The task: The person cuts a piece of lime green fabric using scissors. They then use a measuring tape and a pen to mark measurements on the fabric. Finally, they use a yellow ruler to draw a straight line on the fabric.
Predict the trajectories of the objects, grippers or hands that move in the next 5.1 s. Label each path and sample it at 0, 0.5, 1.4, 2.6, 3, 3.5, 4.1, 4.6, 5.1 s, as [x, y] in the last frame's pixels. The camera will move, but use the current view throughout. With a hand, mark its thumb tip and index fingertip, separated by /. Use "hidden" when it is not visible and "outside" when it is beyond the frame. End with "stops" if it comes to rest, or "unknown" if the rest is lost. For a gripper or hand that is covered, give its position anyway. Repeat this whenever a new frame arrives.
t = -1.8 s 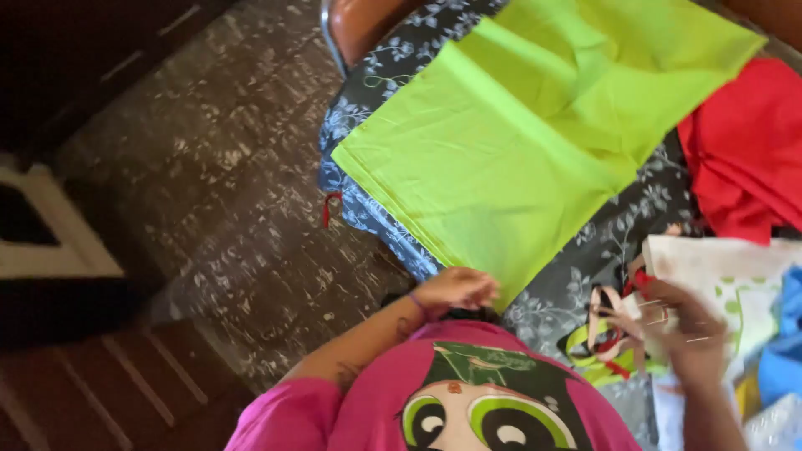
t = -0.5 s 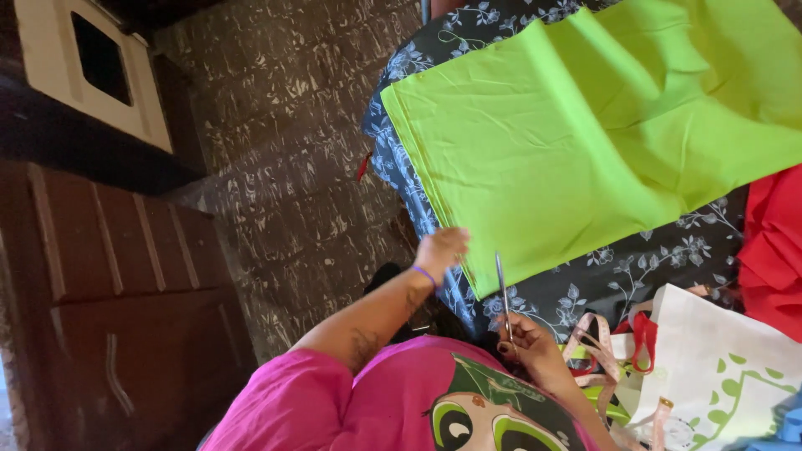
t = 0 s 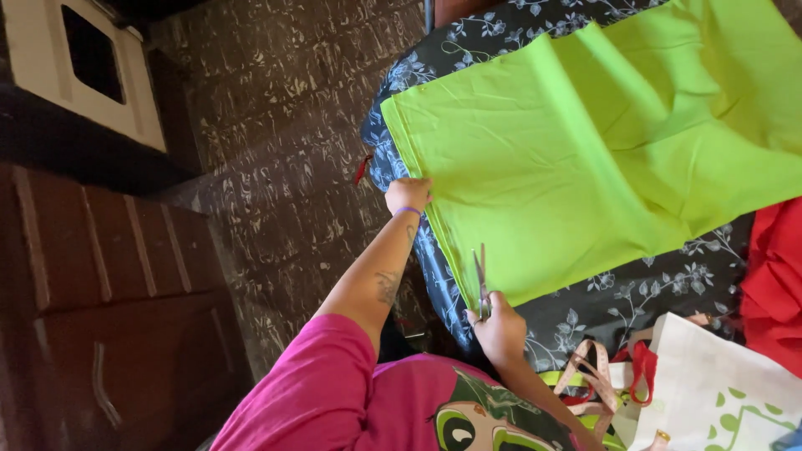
lime green fabric: [589, 153] [574, 149] [573, 152] [588, 143] [595, 148] [591, 146] [588, 158] [582, 165] [583, 170]
metal scissors: [482, 286] [476, 281] [468, 286] [469, 287] [503, 289] [635, 274] [580, 301] [521, 371] [509, 369]
left hand: [429, 182]/[429, 188] [428, 172]/[425, 177] [413, 182]/[409, 179] [392, 141]/[380, 138] [394, 122]/[386, 127] [381, 117]/[382, 122] [407, 132]/[394, 127] [457, 297]/[450, 289] [489, 326]/[478, 335]
right hand: [468, 313]/[488, 302] [472, 305]/[480, 303] [470, 311]/[475, 309] [473, 312]/[476, 309] [487, 313]/[495, 308] [587, 277]/[616, 285] [570, 294]/[583, 294] [523, 404]/[523, 399] [506, 398]/[506, 400]

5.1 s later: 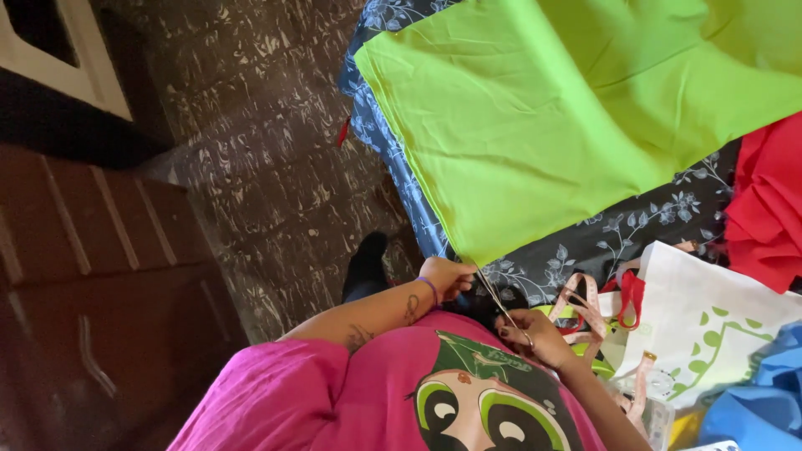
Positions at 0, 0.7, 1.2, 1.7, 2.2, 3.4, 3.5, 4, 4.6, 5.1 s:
metal scissors: [500, 304] [502, 300] [499, 300] [498, 301] [521, 325] [513, 313] [513, 315] [495, 303] stops
left hand: [480, 266]/[468, 276] [479, 272]/[471, 274] [466, 268]/[462, 267] [470, 260]/[461, 257] [434, 177]/[432, 178] [433, 220]/[431, 236] [437, 257]/[455, 258] [471, 270]/[464, 278] [473, 278]/[471, 280] [472, 278]/[471, 281]
right hand: [498, 331]/[498, 334] [492, 313]/[491, 307] [492, 317]/[491, 312] [495, 325]/[495, 325] [533, 351]/[518, 353] [521, 338]/[513, 343] [526, 341]/[513, 343] [488, 322]/[484, 316] stops

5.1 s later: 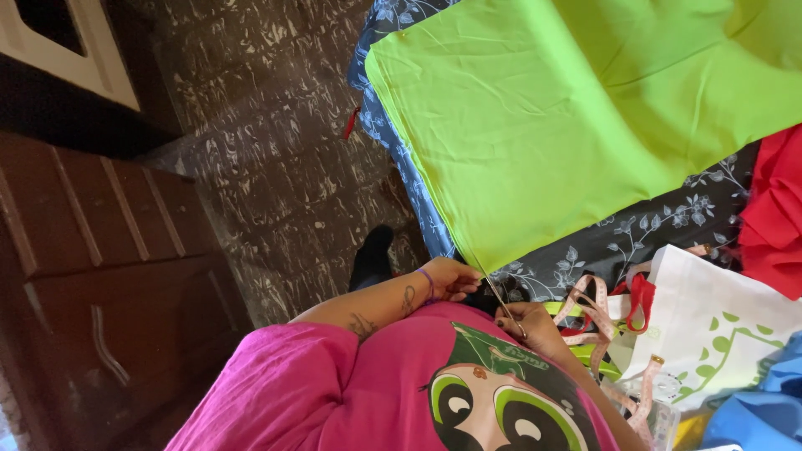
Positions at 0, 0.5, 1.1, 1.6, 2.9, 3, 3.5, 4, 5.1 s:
metal scissors: [501, 303] [497, 294] [495, 292] [488, 280] [476, 260] [475, 259] [472, 260] [467, 246] [460, 234]
narrow lime green fabric strip: hidden hidden hidden hidden [461, 263] [460, 262] [459, 262] [447, 245] [435, 219]
left hand: [481, 276]/[479, 279] [482, 277]/[480, 281] [478, 262]/[472, 270] [471, 256]/[465, 256] [458, 237]/[455, 240] [458, 237]/[454, 240] [459, 232]/[452, 237] [452, 223]/[448, 227] [436, 202]/[434, 205]
right hand: [494, 320]/[493, 313] [493, 307]/[490, 308] [488, 312]/[488, 307] [482, 301]/[482, 301] [470, 277]/[473, 280] [471, 275]/[474, 278] [468, 282]/[470, 281] [463, 262]/[465, 266] [454, 250]/[456, 255]

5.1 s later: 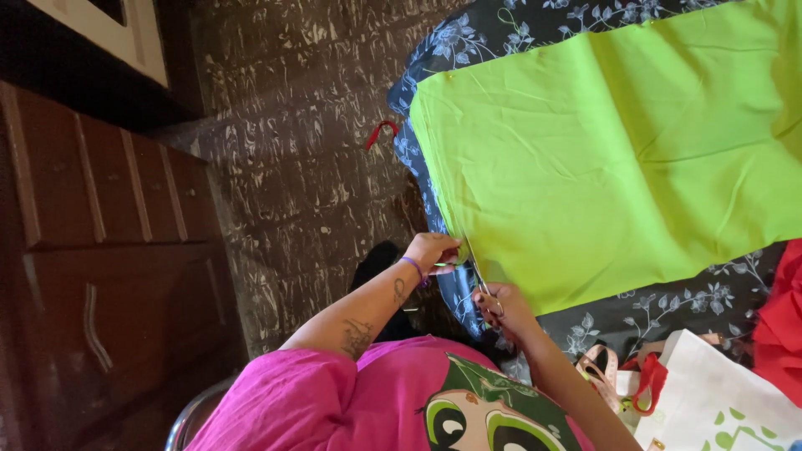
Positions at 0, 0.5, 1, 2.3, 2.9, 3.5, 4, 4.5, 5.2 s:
metal scissors: [480, 278] [477, 273] [475, 271] [470, 254] [465, 246] [465, 240] [463, 227] [460, 227] [458, 213]
narrow lime green fabric strip: [456, 258] [456, 255] [454, 255] [451, 236] [452, 234] [451, 226] [451, 223] [452, 225] [447, 216]
left hand: [460, 241]/[457, 244] [459, 241]/[457, 243] [460, 241]/[457, 244] [453, 217]/[450, 223] [454, 218]/[451, 226] [451, 207]/[449, 217] stops
right hand: [472, 294]/[471, 298] [470, 294]/[471, 295] [466, 296]/[471, 298] [464, 270]/[464, 276] [457, 263]/[461, 268] [456, 251]/[461, 264] [455, 239]/[460, 249] [448, 245]/[456, 250] [454, 223]/[460, 234]

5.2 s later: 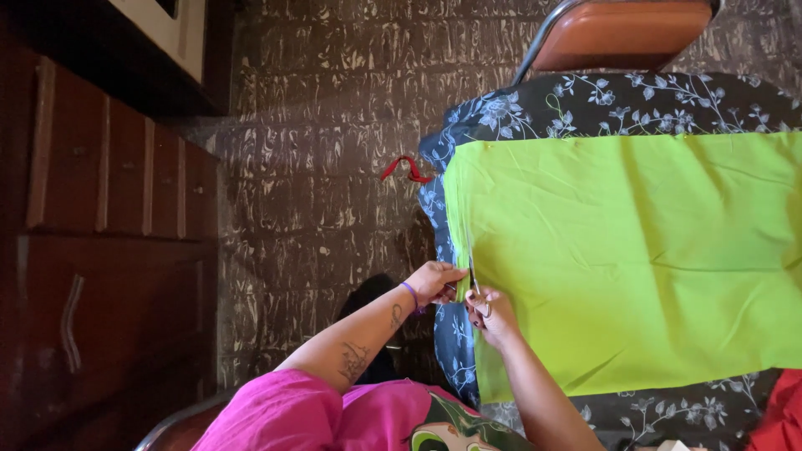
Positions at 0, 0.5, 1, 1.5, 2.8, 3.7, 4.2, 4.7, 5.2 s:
metal scissors: [474, 278] [471, 279] [472, 262] [473, 262] [470, 240] [469, 228] [467, 213] [469, 205] [469, 197]
narrow lime green fabric strip: [461, 278] [461, 276] [459, 273] [459, 274] [464, 267] [466, 267] [467, 265] stops
left hand: [467, 272]/[464, 280] [466, 272]/[462, 281] [465, 276]/[460, 283] [463, 285]/[460, 288] [464, 290]/[460, 292] stops
right hand: [468, 289]/[472, 299] [456, 295]/[467, 305] [466, 271]/[469, 284] [460, 275]/[467, 285] [458, 255]/[468, 267] [455, 243]/[467, 256] [456, 225]/[463, 240] [455, 212]/[467, 229] [449, 215]/[468, 231]

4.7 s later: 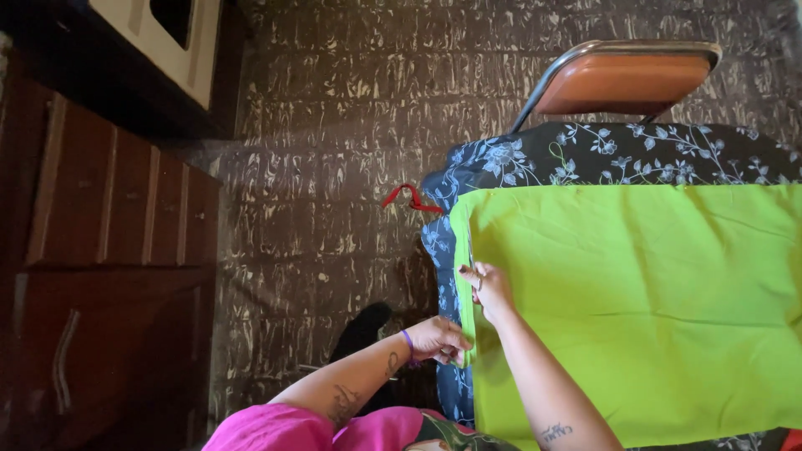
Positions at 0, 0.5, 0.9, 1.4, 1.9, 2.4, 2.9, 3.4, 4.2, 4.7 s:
lime green fabric: [639, 313] [633, 313] [633, 311] [631, 308] [659, 309] [659, 309] [659, 309] [659, 309] [667, 328] [716, 328]
metal scissors: [472, 257] [473, 249] [473, 239] [471, 235] [473, 238] outside outside outside outside outside
narrow lime green fabric strip: [466, 307] [463, 304] [464, 305] [465, 307] [436, 340] [448, 259] outside outside stops
left hand: [471, 348]/[467, 348] [469, 344]/[467, 344] [468, 350]/[463, 353] [468, 356]/[465, 359] [441, 349]/[433, 346] [453, 276]/[442, 268] outside outside/[626, 428] [633, 231]/[648, 198] [668, 247]/[710, 223]
right hand: [458, 261]/[469, 277] [452, 264]/[470, 281] [461, 246]/[466, 244] [460, 243]/[463, 244] [462, 256]/[469, 265] outside outside outside [658, 436]/[652, 449] [699, 423]/[728, 430]

